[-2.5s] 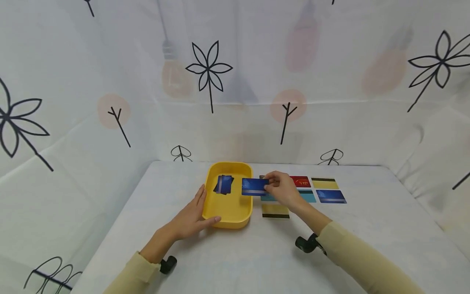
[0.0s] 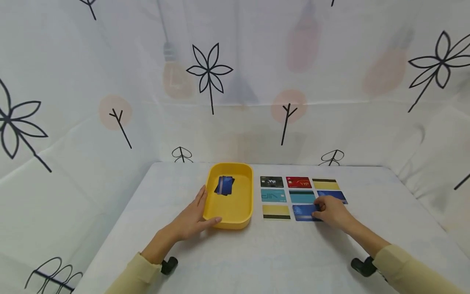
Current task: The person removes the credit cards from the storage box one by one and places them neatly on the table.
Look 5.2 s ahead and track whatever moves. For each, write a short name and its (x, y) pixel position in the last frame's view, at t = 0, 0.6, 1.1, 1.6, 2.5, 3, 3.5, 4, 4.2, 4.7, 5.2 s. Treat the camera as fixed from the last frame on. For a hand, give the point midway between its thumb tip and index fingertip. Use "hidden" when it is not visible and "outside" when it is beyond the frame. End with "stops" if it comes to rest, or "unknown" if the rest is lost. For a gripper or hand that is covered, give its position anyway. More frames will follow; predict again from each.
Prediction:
blue credit card: (225, 185) (225, 185) (225, 185) (225, 185) (225, 185) (225, 185) (224, 184) (224, 184) (223, 183) (225, 178) (229, 176)
right hand: (321, 211) (321, 211) (311, 199) (276, 184) (240, 190) (230, 189) (232, 187) (232, 186) (234, 186) (237, 182) (238, 173)

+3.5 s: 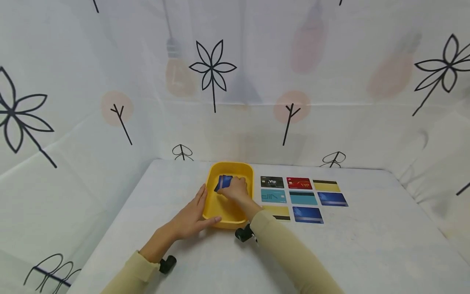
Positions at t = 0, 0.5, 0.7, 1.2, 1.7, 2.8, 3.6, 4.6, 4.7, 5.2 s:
blue credit card: (225, 183) (224, 183) (224, 182) (226, 177) (229, 175) (235, 181) (245, 183) (272, 186) (276, 186) (297, 192)
right hand: (232, 187) (233, 185) (234, 185) (238, 181) (239, 173) (248, 177) (258, 180) (285, 182) (289, 182) (309, 187)

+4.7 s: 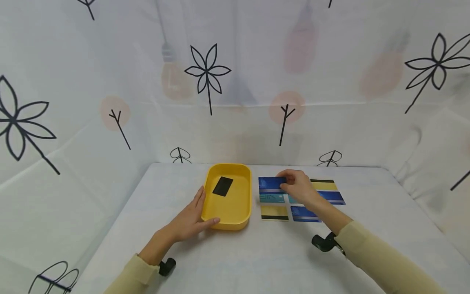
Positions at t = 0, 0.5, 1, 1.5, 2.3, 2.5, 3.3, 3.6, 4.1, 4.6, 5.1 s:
blue credit card: (272, 185) (293, 191) (320, 199) (335, 209) (334, 212) stops
right hand: (286, 182) (305, 186) (333, 196) (350, 205) (348, 209) (348, 210) (349, 210) (347, 205) (324, 196) (292, 191) (265, 187)

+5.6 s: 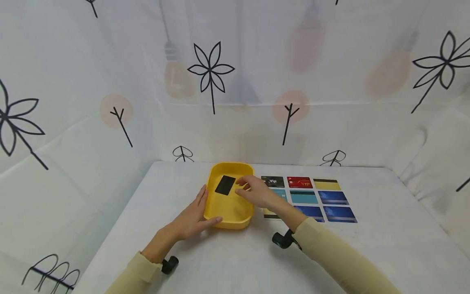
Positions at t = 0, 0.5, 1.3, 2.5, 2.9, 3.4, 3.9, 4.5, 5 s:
black credit card: (225, 185) (224, 185) (223, 191) (224, 203) (228, 207) (236, 207) (249, 202) (270, 204) (281, 230)
right hand: (242, 188) (230, 187) (232, 188) (231, 194) (236, 198) (245, 199) (262, 197) (283, 200) (296, 225)

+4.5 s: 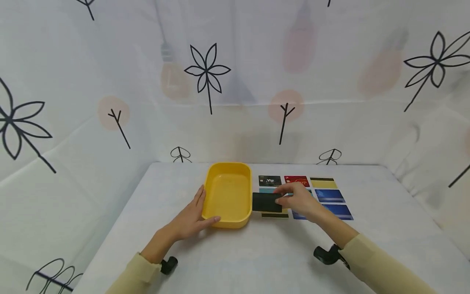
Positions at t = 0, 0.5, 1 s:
black credit card: (267, 203) (279, 228) (279, 231)
right hand: (281, 198) (293, 223) (290, 229)

